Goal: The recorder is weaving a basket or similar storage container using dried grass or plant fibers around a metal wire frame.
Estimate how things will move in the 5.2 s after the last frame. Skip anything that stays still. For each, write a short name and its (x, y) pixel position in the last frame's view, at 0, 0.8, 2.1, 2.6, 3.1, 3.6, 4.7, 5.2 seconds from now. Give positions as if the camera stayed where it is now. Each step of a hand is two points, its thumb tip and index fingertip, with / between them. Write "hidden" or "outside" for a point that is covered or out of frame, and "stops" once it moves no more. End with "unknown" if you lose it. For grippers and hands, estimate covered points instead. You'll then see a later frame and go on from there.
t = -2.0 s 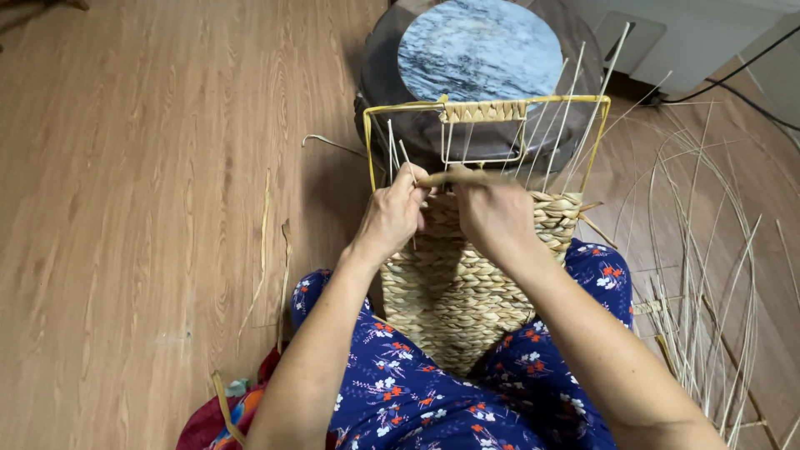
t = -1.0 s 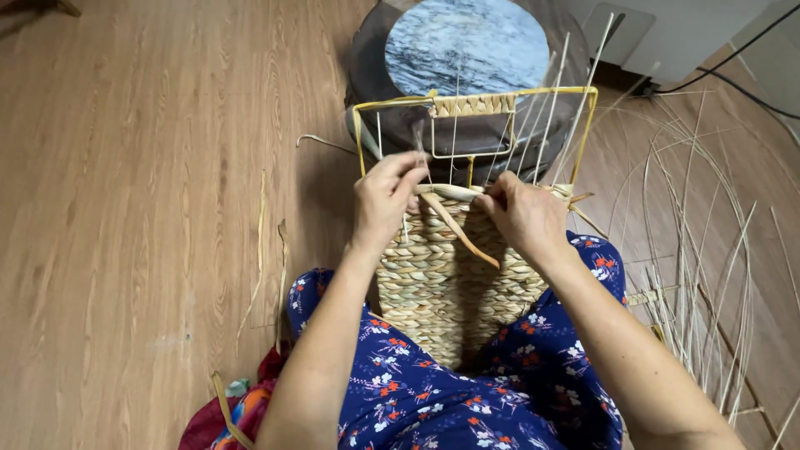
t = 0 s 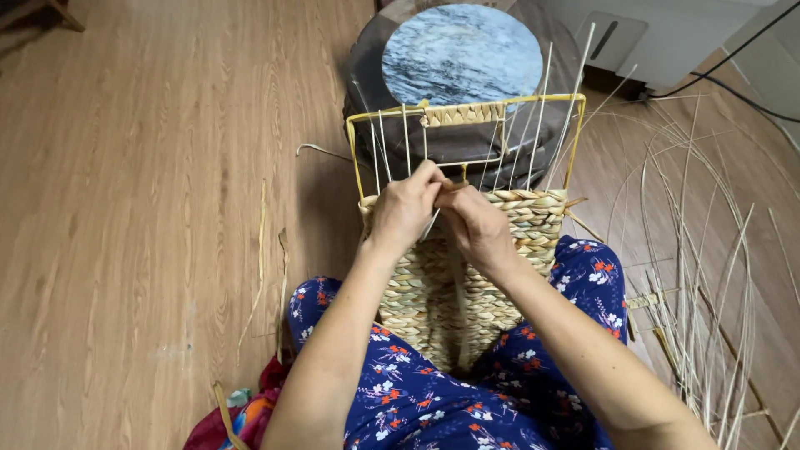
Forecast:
gray-green dried fiber strand: (459, 275) (476, 256) hidden (452, 163) (490, 197) (549, 204) hidden (501, 251)
left hand: (434, 180)/(433, 177) (436, 188)/(430, 176) (456, 184)/(454, 170) (447, 180)/(452, 175) (450, 179)/(446, 179) (454, 210)/(460, 185) (475, 182)/(472, 174) (477, 187)/(483, 179)
right hand: (446, 207)/(442, 199) (493, 196)/(508, 191) (479, 183)/(478, 168) (492, 166)/(490, 164) (513, 188)/(510, 188) (536, 220)/(510, 215) (480, 215)/(479, 203) (490, 190)/(497, 177)

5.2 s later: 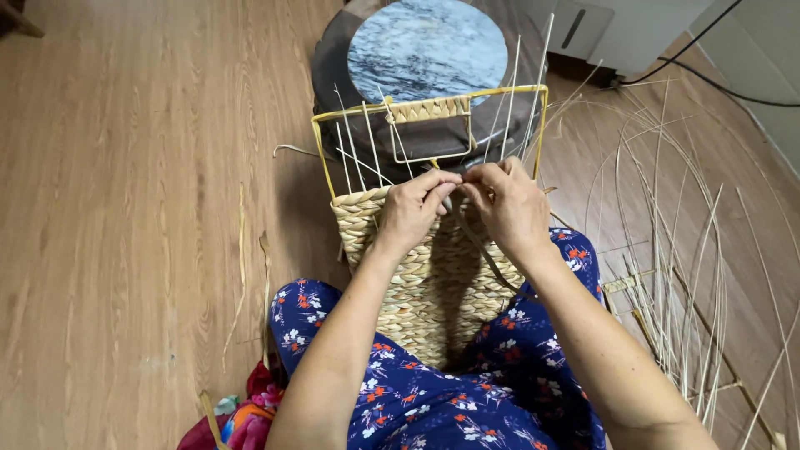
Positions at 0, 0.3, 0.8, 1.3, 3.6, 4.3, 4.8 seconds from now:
gray-green dried fiber strand: (478, 247) (486, 253) (476, 227) stops
left hand: (451, 185)/(457, 177) (449, 185)/(458, 175) (448, 178)/(451, 161) (405, 215)/(411, 187) (289, 434)/(292, 433) (268, 255)/(278, 239) (383, 195)/(385, 175)
right hand: (463, 187)/(470, 174) (456, 207)/(457, 198) (477, 180)/(488, 178) (482, 179)/(489, 179) (486, 184)/(492, 185) stops

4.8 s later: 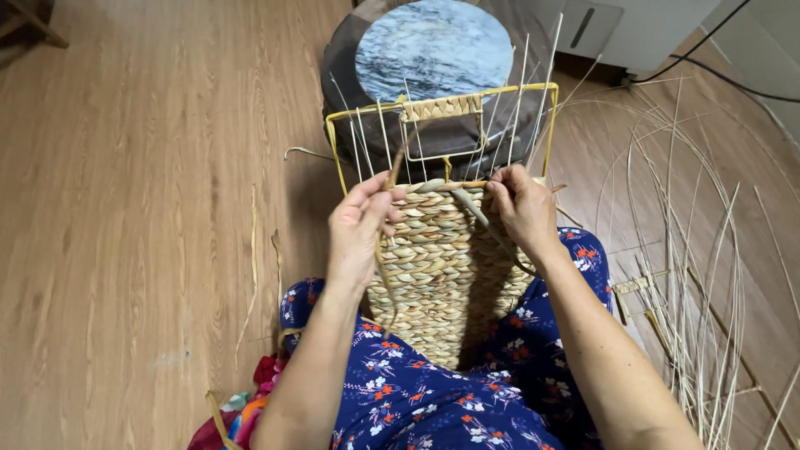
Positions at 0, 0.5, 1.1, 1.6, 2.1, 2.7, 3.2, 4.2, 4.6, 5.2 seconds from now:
gray-green dried fiber strand: (490, 229) (490, 229) (490, 229) (490, 229) (490, 229) (490, 229) (490, 229) (480, 238) (480, 231) (512, 132)
long golden-brown fiber strand: (379, 250) (258, 236) (229, 232) (334, 390) (321, 344) (367, 306) (449, 266) (644, 196) (651, 201) (639, 203)
left hand: (386, 195)/(388, 175) (210, 181)/(212, 155) (186, 196)/(191, 182) (318, 391)/(326, 395) (354, 319)/(340, 307) (465, 208)/(461, 202) (459, 181)/(457, 171) (453, 199)/(448, 195) (455, 171)/(447, 165) (466, 177)/(457, 174)
right hand: (491, 182)/(497, 184) (491, 181)/(497, 182) (489, 181)/(493, 180) (487, 183)/(492, 183) (485, 180)/(490, 180) (484, 194)/(481, 179) (528, 175)/(520, 168) (460, 187)/(460, 172) (488, 184)/(491, 174) (489, 176)/(482, 169)

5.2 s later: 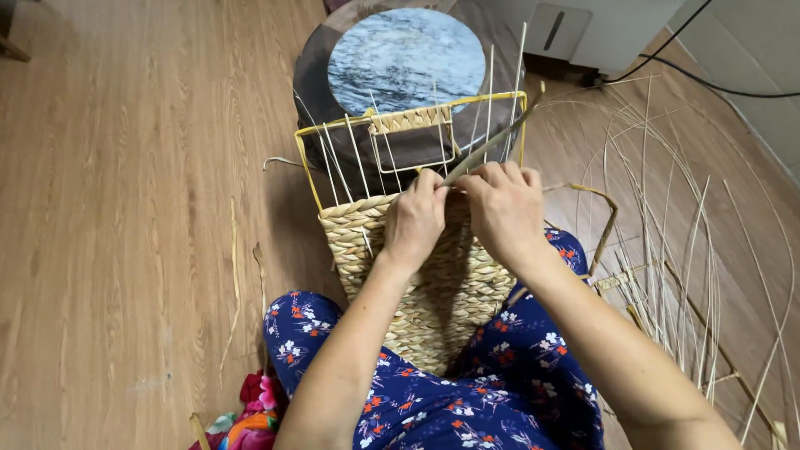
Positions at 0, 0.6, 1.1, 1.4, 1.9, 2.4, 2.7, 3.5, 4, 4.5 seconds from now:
gray-green dried fiber strand: (486, 146) (488, 180) (481, 186) (474, 185) (476, 189) (487, 223) (483, 225) (487, 217) (496, 154) (512, 186)
long golden-brown fiber strand: (612, 210) (620, 219) (600, 216) (607, 218) (577, 175) (564, 186) (581, 287) (600, 257) (593, 259) (589, 328)
left hand: (445, 188)/(436, 185) (454, 185)/(455, 182) (455, 186)/(449, 176) (451, 179)/(452, 175) (460, 181)/(451, 179) (457, 181)/(462, 176) (470, 187)/(477, 180) (473, 171)/(474, 168) (476, 181)/(476, 174) (494, 183)/(495, 174)
right hand: (467, 188)/(460, 181) (488, 189)/(489, 162) (480, 191)/(493, 185) (469, 204)/(477, 192) (490, 195)/(487, 187) (511, 176)/(498, 162) (513, 189)/(513, 165) (494, 241)/(510, 229) (489, 187)/(492, 174) (519, 189)/(530, 175)

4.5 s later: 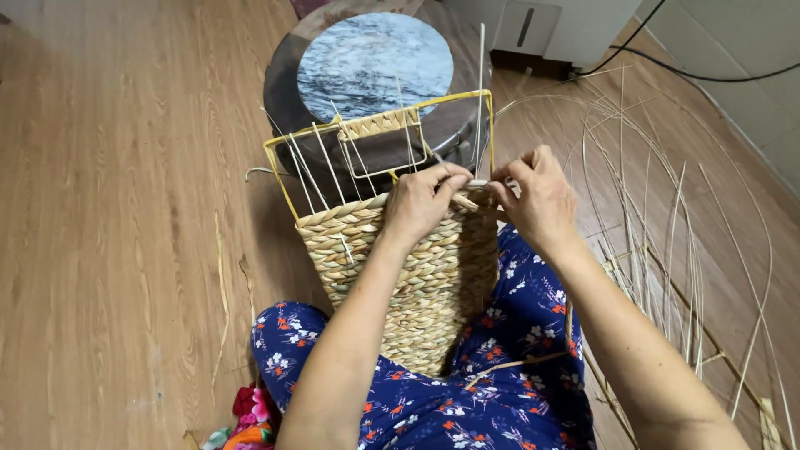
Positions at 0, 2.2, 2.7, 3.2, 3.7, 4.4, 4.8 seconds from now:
gray-green dried fiber strand: (484, 184) (461, 189) (465, 185) (500, 178) stops
long golden-brown fiber strand: (569, 319) (562, 340) stops
long pale fiber strand: hidden hidden (317, 300) (344, 261) (650, 247) (598, 207) (596, 252)
right hand: (492, 187)/(501, 172) (495, 182)/(498, 185) (499, 180)/(501, 184) (469, 202)/(473, 179) (714, 127)/(725, 101) (467, 189)/(474, 177) (494, 223)/(497, 200)

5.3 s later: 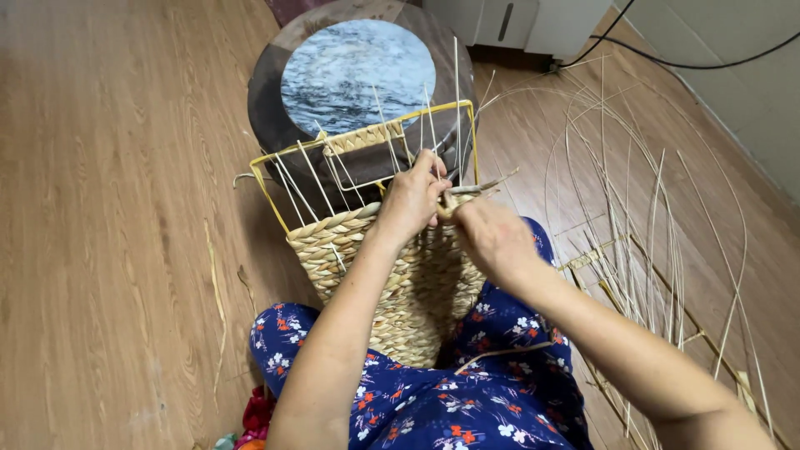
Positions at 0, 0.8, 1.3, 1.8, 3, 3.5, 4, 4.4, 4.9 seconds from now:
long golden-brown fiber strand: (540, 345) (586, 188) (530, 156) (500, 191) hidden (500, 204) stops
long pale fiber strand: (450, 210) (483, 243) (504, 264) (497, 275) (491, 120) (502, 156) (503, 171) (534, 160) (536, 148)
left hand: (448, 179)/(441, 171) (452, 188)/(448, 187) (449, 178)/(448, 175) (460, 172)/(463, 177) (476, 192)/(466, 186) (469, 175)/(469, 177) (462, 169)/(462, 168) (461, 168)/(466, 171) (464, 176)/(461, 164)
right hand: (462, 228)/(464, 219) (479, 185)/(476, 181) (514, 171)/(506, 170) (490, 188)/(491, 186) (478, 167)/(484, 152) (484, 170)/(477, 158) (518, 139)/(509, 146) (597, 128)/(561, 140) (497, 161)/(497, 158)

